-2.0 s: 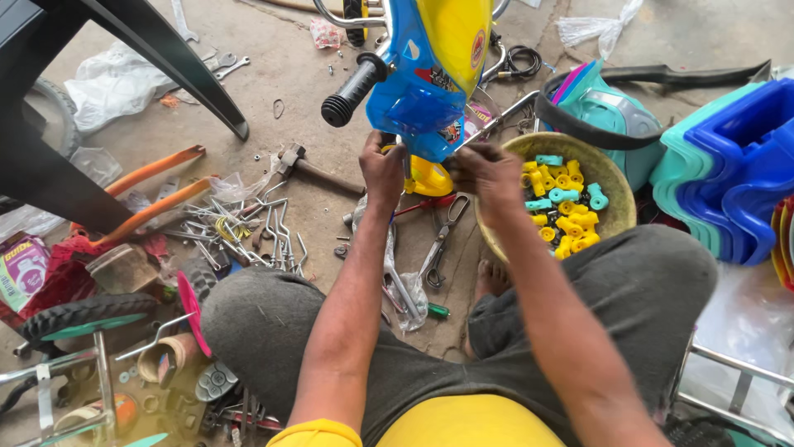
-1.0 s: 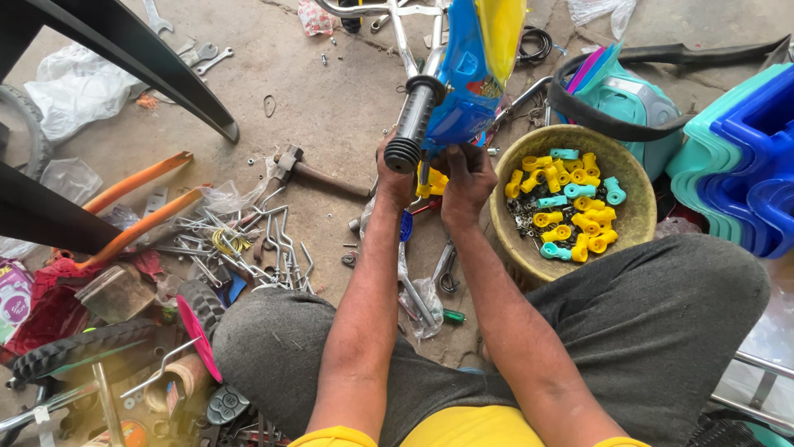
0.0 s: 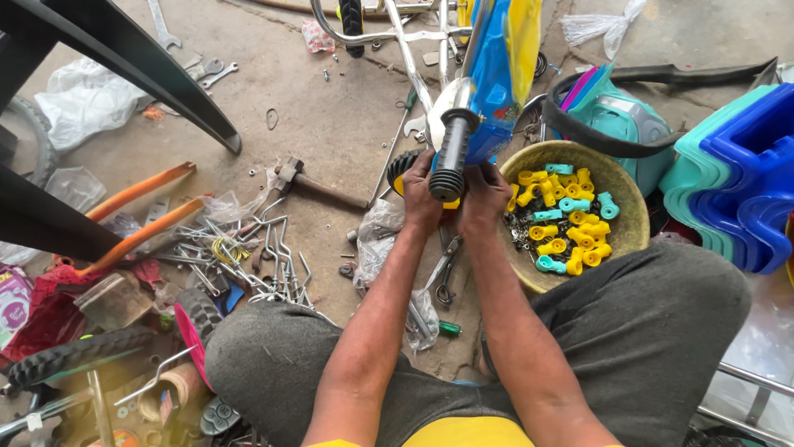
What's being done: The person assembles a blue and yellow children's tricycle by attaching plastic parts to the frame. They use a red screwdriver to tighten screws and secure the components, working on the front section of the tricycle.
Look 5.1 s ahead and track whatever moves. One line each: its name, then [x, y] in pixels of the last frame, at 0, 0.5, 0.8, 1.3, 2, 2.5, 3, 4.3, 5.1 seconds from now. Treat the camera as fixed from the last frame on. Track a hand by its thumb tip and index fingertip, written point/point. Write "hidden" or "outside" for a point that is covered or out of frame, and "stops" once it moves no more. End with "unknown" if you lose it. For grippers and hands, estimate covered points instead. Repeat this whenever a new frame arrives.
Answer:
blue and yellow tricycle: [478, 93] [477, 91] [474, 91] [471, 87] [532, 38] [542, 56] [544, 59] [551, 65] [425, 55]
left hand: [442, 161]/[446, 149] [442, 166]/[445, 153] [450, 168]/[443, 157] [432, 170]/[419, 152] [492, 119]/[521, 138] [503, 129]/[529, 133] [500, 131]/[522, 152] [513, 138]/[534, 150] [387, 131]/[414, 145]
right hand: [468, 156]/[470, 153] [467, 154]/[462, 154] [465, 160]/[467, 160] [460, 162]/[459, 168] [542, 110]/[545, 104] [545, 116]/[543, 111] [547, 119]/[550, 110] [539, 152]/[552, 120] [468, 148]/[449, 138]

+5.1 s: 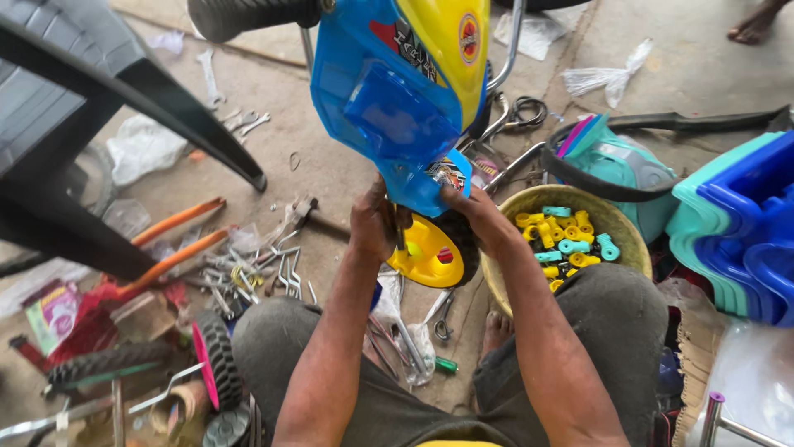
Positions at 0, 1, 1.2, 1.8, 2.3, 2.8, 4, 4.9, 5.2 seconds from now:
blue and yellow tricycle: [409, 112] [405, 98] [406, 101] [409, 127] [411, 131] [415, 120] [482, 90] [448, 94] [447, 93]
left hand: [376, 175]/[400, 187] [358, 138]/[353, 125] [358, 134]/[360, 124] [361, 161]/[362, 150] [366, 160]/[362, 153] [369, 175]/[360, 166] [486, 162]/[490, 161] [441, 175]/[413, 169] [439, 180]/[393, 150]
right hand: [446, 191]/[436, 181] [417, 211]/[412, 175] [416, 209]/[407, 179] [408, 218]/[400, 208] [412, 218]/[406, 203] [417, 221]/[413, 200] [541, 173]/[548, 164] [446, 168]/[450, 154] [448, 169]/[450, 154]

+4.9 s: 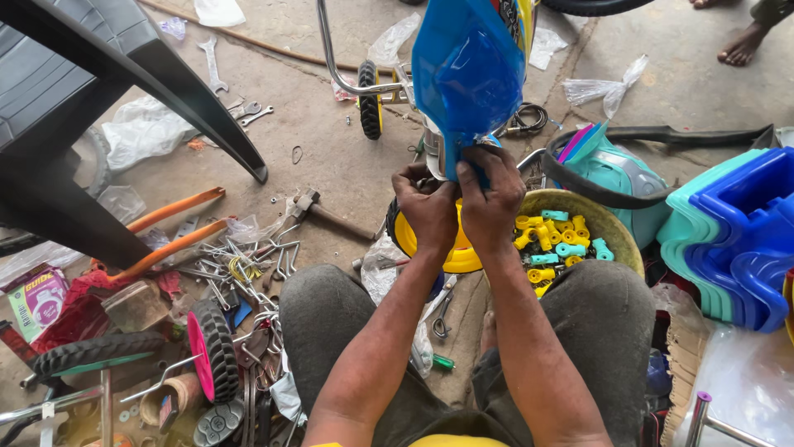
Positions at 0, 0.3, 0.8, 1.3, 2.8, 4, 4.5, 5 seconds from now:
blue and yellow tricycle: [465, 93] [464, 92] [456, 91] [434, 129] [375, 155] stops
left hand: [454, 171]/[426, 165] [453, 176]/[408, 145] [445, 177]/[425, 148] [406, 168]/[416, 156] [485, 268]/[482, 264] [492, 274]/[489, 270] [492, 271]/[488, 268] [485, 273]/[481, 267]
right hand: [464, 164]/[469, 150] [465, 164]/[468, 149] [456, 168]/[453, 149] [448, 175]/[442, 162] [541, 275]/[537, 269] [511, 275]/[513, 276] [510, 272]/[511, 273] [505, 279]/[504, 271]

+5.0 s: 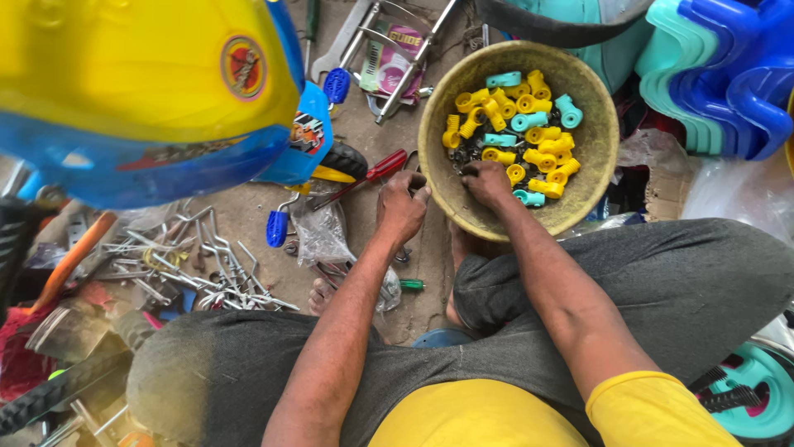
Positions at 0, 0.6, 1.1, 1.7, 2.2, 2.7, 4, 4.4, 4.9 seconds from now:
blue and yellow tricycle: [167, 106] [167, 106] [167, 106] [167, 106] [210, 104] [214, 101] [209, 101] [206, 105] [218, 92]
red screwdriver: [372, 174] [372, 174] [372, 174] [372, 174] [372, 174] [376, 194] [367, 192] [357, 196] [367, 185]
left hand: [427, 189]/[422, 181] [421, 195]/[417, 189] [421, 182]/[414, 157] [378, 185]/[374, 170] [286, 195]/[291, 189] [232, 159]/[246, 154] [266, 144]/[230, 143] [260, 146]/[231, 146] [270, 150]/[251, 156]
right hand: [459, 177]/[457, 166] [460, 177]/[462, 169] [429, 166]/[421, 143] [399, 174]/[376, 144] [382, 177]/[369, 162] [382, 191]/[384, 187] [394, 215]/[387, 187] [386, 212]/[370, 195] [386, 205]/[387, 180]

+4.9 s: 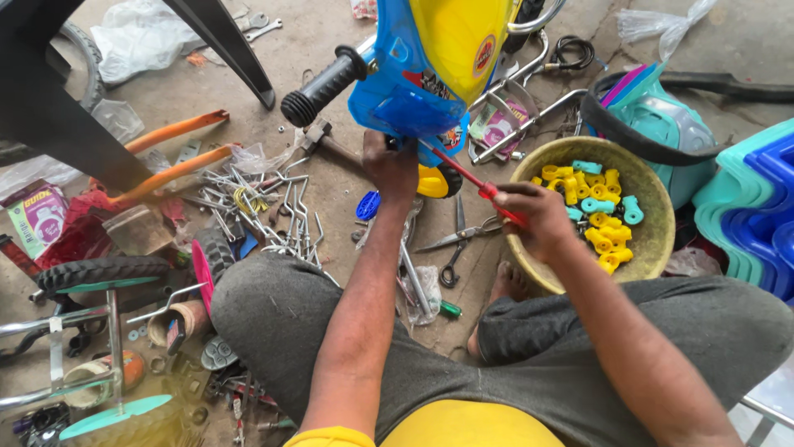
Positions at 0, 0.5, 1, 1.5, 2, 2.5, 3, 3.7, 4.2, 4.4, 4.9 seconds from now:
blue and yellow tricycle: [428, 72] [426, 76] [422, 81] [420, 80] [420, 80] [419, 80] [419, 79] [421, 70] [421, 70] [421, 69] [373, 83]
red screwdriver: [481, 186] [478, 184] [483, 180] [486, 180] [483, 181] [482, 181] [484, 181] [487, 183] [487, 183] [489, 184] [498, 188]
left hand: [411, 137]/[397, 135] [389, 124]/[391, 121] [389, 123]/[393, 124] [375, 129]/[374, 124] [369, 135]/[374, 132] [381, 121]/[387, 126] [380, 123]/[386, 130] [380, 134]/[386, 135] [386, 123]/[389, 117] [386, 121]/[390, 119] [412, 204]/[409, 214]
right hand: [491, 207]/[499, 189] [490, 203]/[499, 186] [491, 202]/[500, 185] [489, 201]/[492, 183] [487, 202]/[491, 184] [485, 203]/[493, 185] [485, 204]/[493, 185] [486, 202]/[492, 185] [485, 202]/[484, 190] [480, 204]/[483, 190] [466, 212]/[471, 194]

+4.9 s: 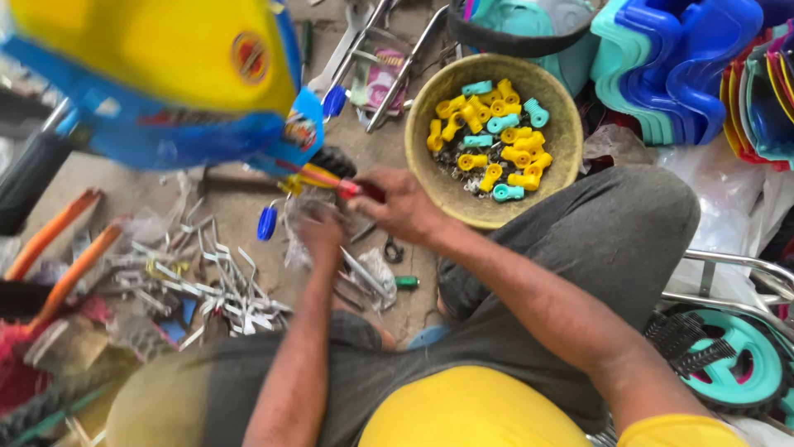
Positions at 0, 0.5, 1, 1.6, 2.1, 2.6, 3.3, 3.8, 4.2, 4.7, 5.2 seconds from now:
blue and yellow tricycle: [186, 93] [186, 93] [186, 93] [186, 93] [186, 93] [186, 93] [248, 108] [260, 124] [262, 112] stops
red screwdriver: [344, 186] [330, 181] [323, 173] [320, 171] [315, 179] [320, 195] [355, 191] [370, 183] stops
left hand: [323, 201]/[327, 211] [440, 182]/[440, 182] [453, 171]/[452, 172] [457, 171]/[455, 171] [371, 204]/[370, 204] [250, 205]/[263, 205] [224, 145]/[224, 138] [244, 144]/[250, 149] stops
right hand: [352, 204]/[353, 182] [342, 198]/[340, 182] [334, 191]/[331, 174] [330, 189]/[329, 171] [327, 195]/[326, 180] [329, 214]/[327, 194] [368, 210]/[369, 187] [383, 207]/[385, 177] [378, 207]/[379, 177] [379, 207]/[379, 178] [382, 190]/[376, 184]

